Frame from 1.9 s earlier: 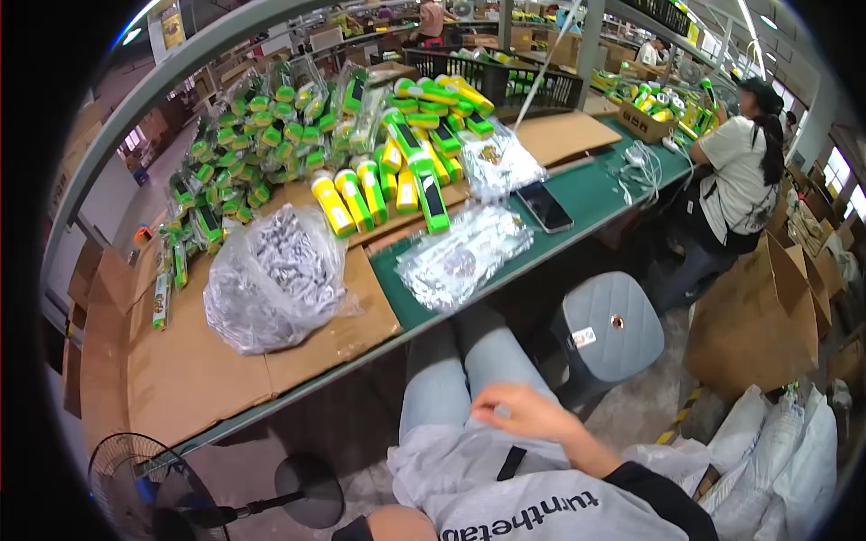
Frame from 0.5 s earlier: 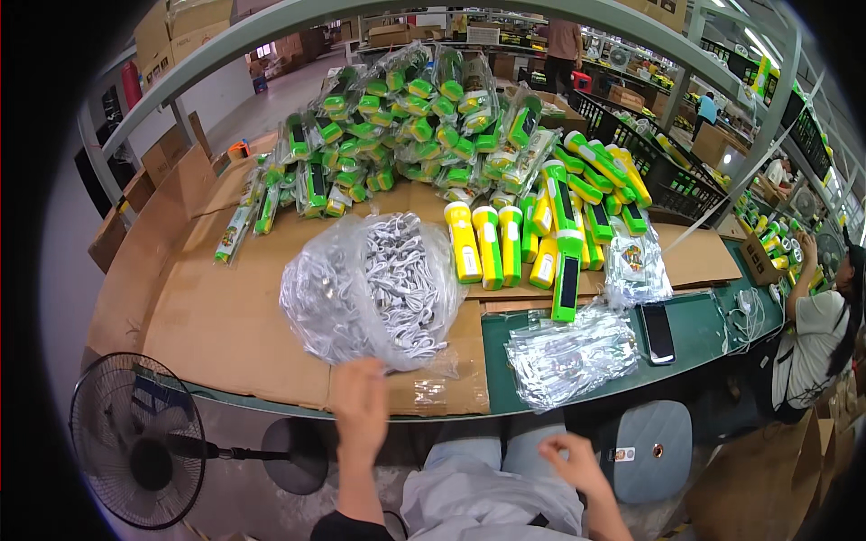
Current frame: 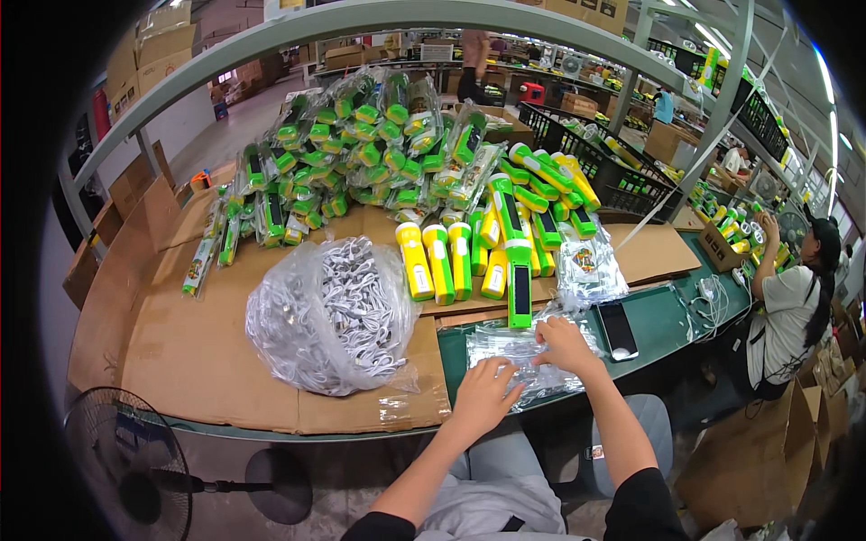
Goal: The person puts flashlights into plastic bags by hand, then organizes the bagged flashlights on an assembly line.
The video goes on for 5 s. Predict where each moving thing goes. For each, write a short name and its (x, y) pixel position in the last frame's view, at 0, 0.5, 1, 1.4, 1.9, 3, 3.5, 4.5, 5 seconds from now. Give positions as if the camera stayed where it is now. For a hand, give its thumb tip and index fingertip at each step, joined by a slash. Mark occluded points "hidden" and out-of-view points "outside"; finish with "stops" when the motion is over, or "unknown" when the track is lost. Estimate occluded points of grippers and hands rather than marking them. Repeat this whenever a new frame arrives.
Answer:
green and yellow flashlight: (520, 285) (520, 285) (520, 285) (520, 285) (520, 285) (520, 285) (520, 285) (512, 283) (550, 341)
clear plastic bag: (533, 360) (531, 363) (504, 368) (509, 367) (459, 384) (497, 373) (502, 372) (527, 361) (523, 376)
coiled white cable: hidden hidden hidden hidden hidden (330, 267) (509, 352) (581, 379) hidden
left hand: (523, 391)/(517, 371) (519, 390)/(508, 360) (501, 378)/(497, 369) (453, 369)/(457, 366) (464, 383)/(469, 377) (352, 284)/(345, 284) (497, 358)/(500, 349) (517, 308)/(495, 273) (536, 368)/(543, 332)
right hand: (536, 365)/(543, 340) (548, 373)/(545, 368) (512, 369)/(513, 370) (565, 352)/(569, 353) (475, 386)/(483, 371) (555, 367)/(557, 366) (539, 366)/(537, 355) (577, 376)/(575, 367) (562, 367)/(563, 355)

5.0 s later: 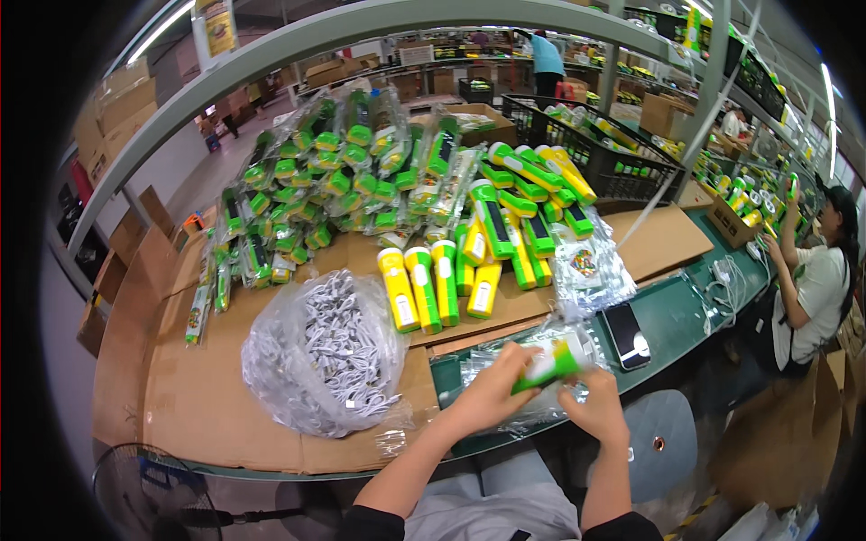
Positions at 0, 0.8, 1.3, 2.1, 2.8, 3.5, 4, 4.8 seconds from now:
green and yellow flashlight: (548, 365) (522, 394) (506, 402) (468, 417) (438, 440) (404, 426) (166, 274) (190, 316)
clear plastic bag: (521, 406) (510, 410) (498, 407) (449, 427) (426, 442) (403, 428) (166, 275) (190, 316)
left hand: (537, 393)/(541, 354) (516, 417)/(516, 381) (493, 437)/(488, 399) (475, 421)/(454, 399) (450, 428)/(448, 409) (359, 419)/(354, 416) (141, 308)/(135, 301) (511, 396)/(509, 381)
right hand: (564, 389)/(565, 376) (582, 372)/(579, 367) (572, 363)/(562, 361) (473, 422)/(472, 409) (462, 419)/(467, 408) (510, 394)/(517, 389) (522, 401)/(520, 392) (540, 378)/(543, 351)

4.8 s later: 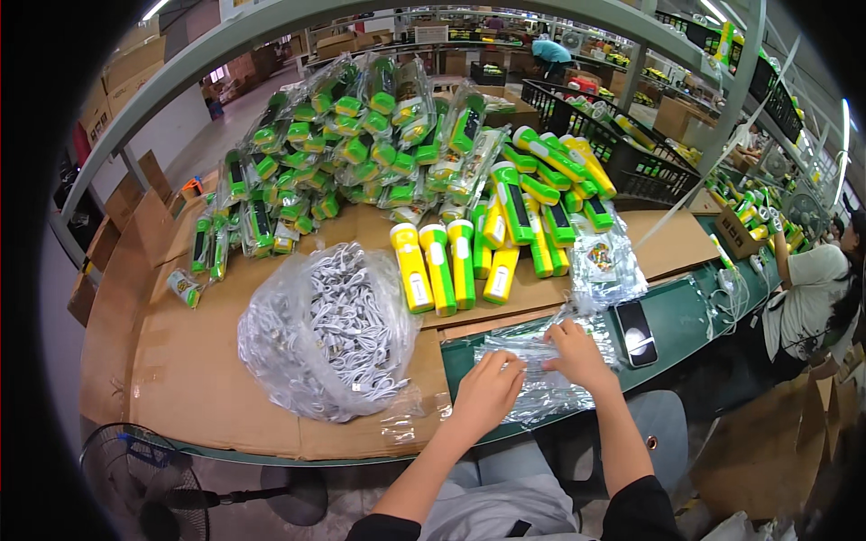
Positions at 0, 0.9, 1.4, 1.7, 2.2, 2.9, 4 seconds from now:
clear plastic bag: (539, 368) (548, 367) (542, 366) (529, 366) (538, 339) (485, 407) (488, 408)
left hand: (521, 385)/(520, 370) (529, 374)/(531, 347) (509, 374)/(508, 347) (514, 384)/(469, 325) (535, 429)/(535, 389) (520, 410)/(523, 399) (505, 394)/(500, 385)
right hand: (545, 368)/(551, 341) (562, 366)/(568, 351) (581, 368)/(579, 371) (569, 362)/(569, 362) (604, 318)/(601, 318) (533, 410)/(530, 399) (520, 396)/(521, 394)

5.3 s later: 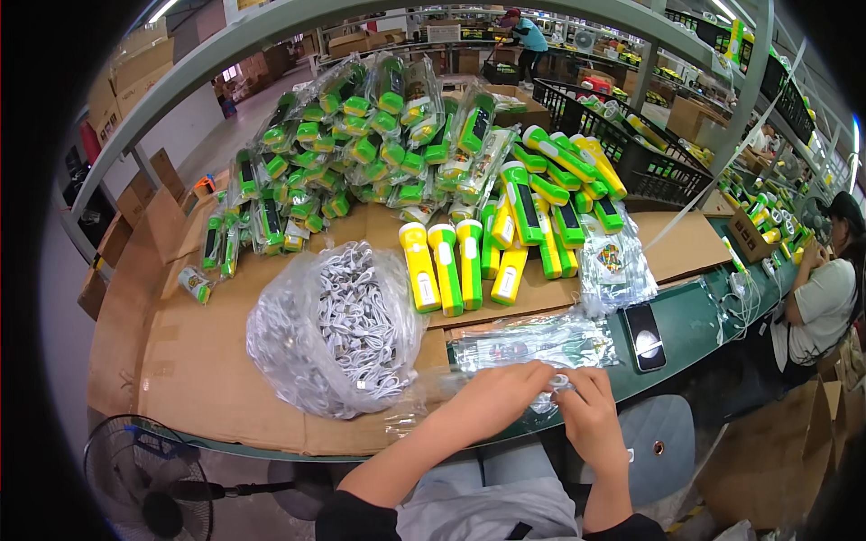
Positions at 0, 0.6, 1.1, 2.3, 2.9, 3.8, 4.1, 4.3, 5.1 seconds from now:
green and yellow flashlight: (419, 266) (420, 260) (409, 256) (572, 389) (555, 400) (161, 234) (188, 259) stops
clear plastic bag: (487, 392) (541, 374) (551, 380) (570, 392) (553, 402) (159, 237) (188, 259) stops
coiled white cable: (556, 384) (576, 381) (584, 390) hidden hidden hidden hidden hidden hidden
left hand: (531, 390)/(544, 373) (448, 278)/(440, 263) (408, 253)/(410, 243) (524, 407)/(523, 384) (474, 403)/(467, 383) (144, 274)/(137, 279) (253, 321)/(253, 317) (391, 403)/(390, 397) (531, 395)/(529, 344)
right hand: (568, 404)/(564, 395) (596, 401)/(596, 397) (603, 411)/(603, 403) (618, 386)/(620, 380) (487, 401)/(491, 394) (570, 386)/(569, 385) (582, 388)/(582, 386) (564, 369)/(569, 347) (550, 359)/(551, 329)

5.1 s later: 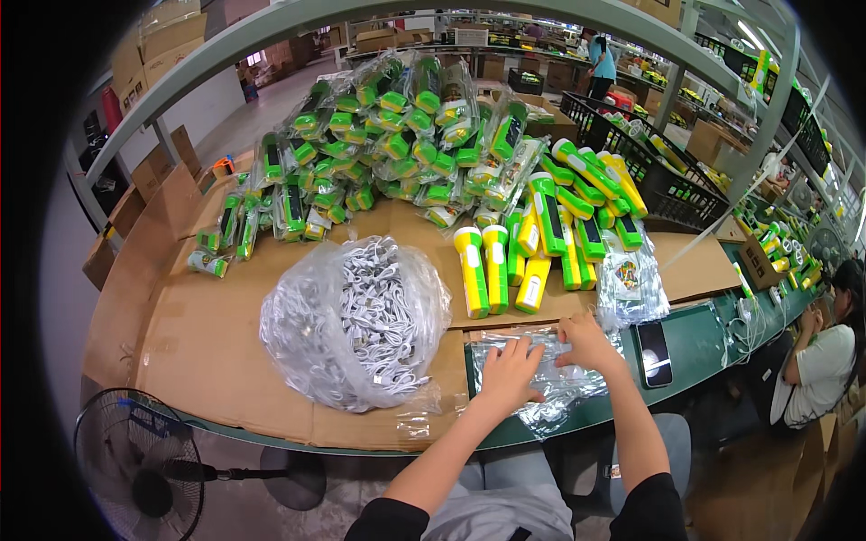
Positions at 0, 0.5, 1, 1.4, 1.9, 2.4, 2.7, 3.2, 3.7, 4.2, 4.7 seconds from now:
clear plastic bag: (548, 367) (547, 364) (558, 365) (540, 399) (557, 400) (523, 418) (528, 403) (541, 396) (530, 393) (542, 401) (555, 394)
coiled white cable: hidden hidden hidden hidden hidden hidden hidden (360, 300) (529, 366) (580, 397) (590, 396)
left hand: (541, 401)/(543, 351) (541, 397)/(534, 336) (515, 383)/(506, 350) (556, 405)/(556, 394) (520, 405)/(519, 399) (528, 414)/(525, 407) (481, 400)/(480, 394) (368, 333)/(378, 329) (516, 380)/(523, 363) (558, 433)/(574, 398) (463, 276)/(448, 251)
right hand: (561, 367)/(565, 338) (572, 352)/(571, 342) (628, 354)/(628, 351) (577, 395)/(574, 395) (612, 387)/(618, 381) (535, 418)/(540, 414) (584, 394)/(590, 397) (602, 397)/(605, 401) (568, 413)/(577, 405) (590, 418)/(594, 410) (600, 419)/(606, 413)

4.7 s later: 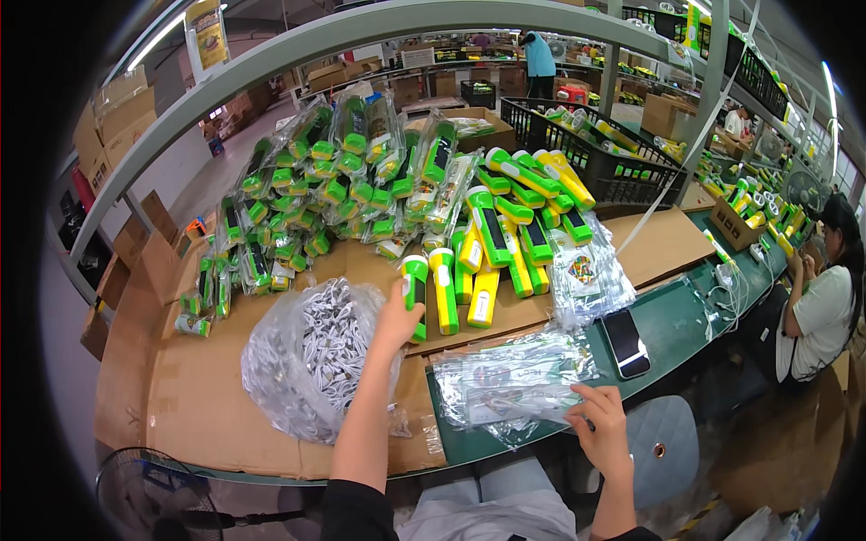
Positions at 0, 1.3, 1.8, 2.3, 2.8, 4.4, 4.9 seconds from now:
green and yellow flashlight: (414, 298) (544, 409) (502, 406) (503, 417) (506, 420) (420, 482) (404, 485)
clear plastic bag: (521, 403) (541, 410) (499, 406) (495, 417) (498, 420) (421, 480) (404, 482)
left hand: (422, 302)/(406, 281) (502, 439)/(512, 411) (478, 400)/(475, 389) (462, 411)/(452, 393) (467, 414)/(467, 409) (362, 451)/(361, 457) (309, 465)/(313, 472)
right hand: (572, 421)/(576, 415) (592, 378)/(590, 377) (534, 397)/(529, 384) (466, 408)/(472, 398) (477, 415)/(483, 409) (469, 477)/(472, 472) (497, 470)/(502, 464)

